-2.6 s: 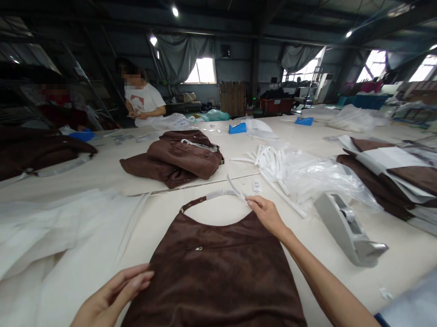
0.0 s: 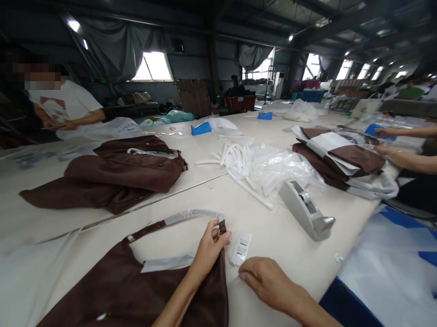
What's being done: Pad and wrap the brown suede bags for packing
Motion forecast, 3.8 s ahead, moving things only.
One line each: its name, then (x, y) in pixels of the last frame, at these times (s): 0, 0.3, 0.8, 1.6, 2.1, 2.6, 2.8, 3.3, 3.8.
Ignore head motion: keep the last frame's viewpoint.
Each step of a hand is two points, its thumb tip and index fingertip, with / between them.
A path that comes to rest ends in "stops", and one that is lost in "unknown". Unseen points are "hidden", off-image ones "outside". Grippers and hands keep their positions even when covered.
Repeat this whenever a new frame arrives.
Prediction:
brown suede shoulder bag: (137, 304) (147, 289) (152, 267) (156, 279) (154, 284) outside outside outside outside
small white foam sheet: hidden hidden hidden (279, 197) (274, 194) (270, 217) (251, 239) (247, 244) (233, 232)
left hand: (228, 230)/(222, 225) (235, 235)/(232, 228) (236, 239)/(234, 235) (237, 242)/(234, 235) (237, 242)/(234, 235) (229, 240)/(231, 231) stops
right hand: (243, 273)/(240, 284) (272, 206)/(267, 205) (265, 190)/(261, 183) (289, 217)/(286, 214) (276, 203)/(274, 206) (264, 199)/(265, 205) (239, 221)/(240, 227) (252, 240)/(246, 236) (228, 238)/(229, 234)

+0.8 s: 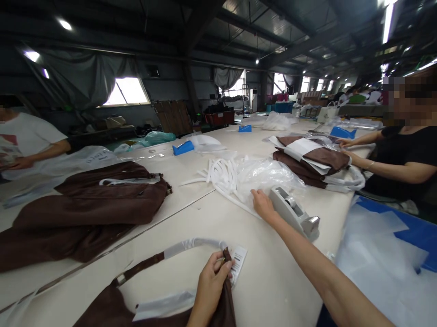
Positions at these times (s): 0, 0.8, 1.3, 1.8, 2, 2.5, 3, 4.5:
brown suede shoulder bag: (137, 320) outside outside outside outside outside outside outside
small white foam sheet: hidden (268, 206) (263, 204) (263, 229) (248, 257) (243, 263) (228, 253) (220, 265)
left hand: (232, 261)/(229, 256) (232, 264)/(229, 256) (233, 264)/(230, 256) (224, 263)/(225, 252) (221, 265)/(224, 254) (221, 265)/(225, 256) (222, 264)/(225, 254) (222, 252)/(217, 253)
right hand: (255, 201)/(250, 195) (280, 225)/(278, 223) (266, 213)/(265, 216) (254, 211)/(256, 218) (233, 239)/(235, 246) (248, 258)/(241, 255) (223, 261)/(224, 256) (236, 255)/(228, 268)

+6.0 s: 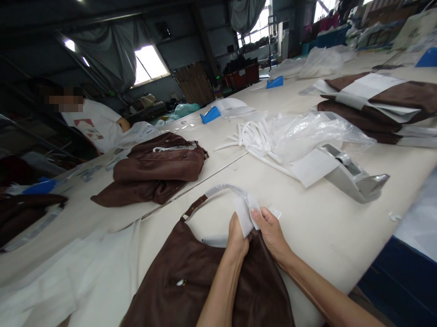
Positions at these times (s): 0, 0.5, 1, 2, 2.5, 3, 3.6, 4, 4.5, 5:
brown suede shoulder bag: (201, 292) (200, 296) (188, 321) (207, 277) (209, 265) (213, 260) (207, 268) (199, 298) (201, 290) (203, 284)
small white foam sheet: (247, 216) (251, 214) (246, 217) (259, 214) (265, 214) (264, 215) (264, 216) (267, 218) (265, 220) (262, 221)
piece of clear tape: hidden hidden hidden hidden hidden (369, 170) (385, 216) (276, 222) (268, 222) (268, 224)
left hand: (249, 207)/(253, 207) (248, 204)/(258, 204) (244, 203)/(252, 212) (267, 215)/(269, 220) (273, 216)/(269, 225) (273, 217)/(268, 225) (272, 217)/(271, 229) (270, 219)/(274, 228) (266, 221)/(274, 230) (263, 218)/(270, 229)
right hand: (253, 211)/(257, 222) (252, 212)/(252, 220) (252, 229)/(246, 222) (274, 235)/(276, 245) (374, 166)/(377, 173) (372, 150)/(368, 158) (380, 203)/(387, 214) (278, 218)/(287, 224) (270, 219)/(279, 225) (272, 221)/(275, 227)

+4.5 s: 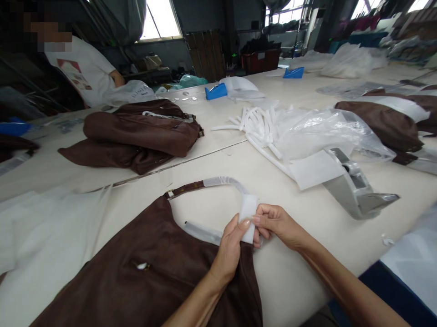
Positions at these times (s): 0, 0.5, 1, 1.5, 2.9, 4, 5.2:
brown suede shoulder bag: (150, 286) (154, 280) (153, 272) (124, 325) (251, 227) (238, 257) (183, 304)
small white foam sheet: (248, 217) (243, 217) (248, 220) (261, 217) (256, 216) (279, 213) hidden
left hand: (248, 219)/(255, 230) (246, 214)/(251, 228) (248, 215)/(257, 220) (262, 219)/(261, 206) unknown
right hand: (254, 218)/(262, 226) (255, 220)/(257, 226) (253, 220)/(253, 225) (262, 203)/(264, 208) (258, 188)/(254, 185) (279, 213)/(272, 203) unknown

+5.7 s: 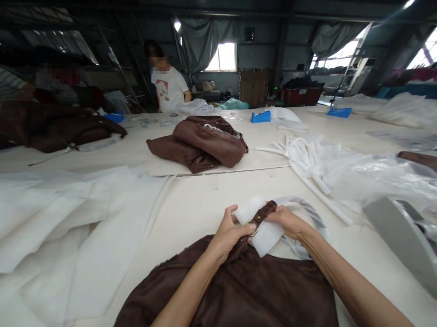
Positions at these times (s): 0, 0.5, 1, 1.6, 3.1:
brown suede shoulder bag: (232, 295) (230, 307) (231, 308) (229, 303) (233, 297)
small white foam sheet: (259, 224) (258, 225) (260, 228) (259, 223) (263, 234)
left hand: (258, 225)/(241, 211) (258, 227)/(248, 218) (261, 230)/(259, 224) (258, 222)/(261, 223) (264, 230)/(260, 227)
right hand: (260, 217)/(258, 212) (263, 222)/(264, 224) (281, 235)/(272, 229) (264, 224)/(274, 228) (279, 235)/(273, 245)

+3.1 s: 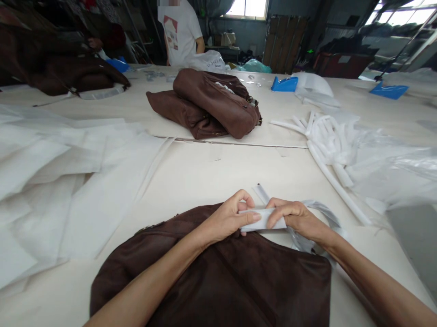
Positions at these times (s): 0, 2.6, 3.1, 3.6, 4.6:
piece of clear tape: hidden outside outside outside (260, 220)
right hand: (280, 223)/(271, 232) outside outside outside (264, 219)/(263, 232)

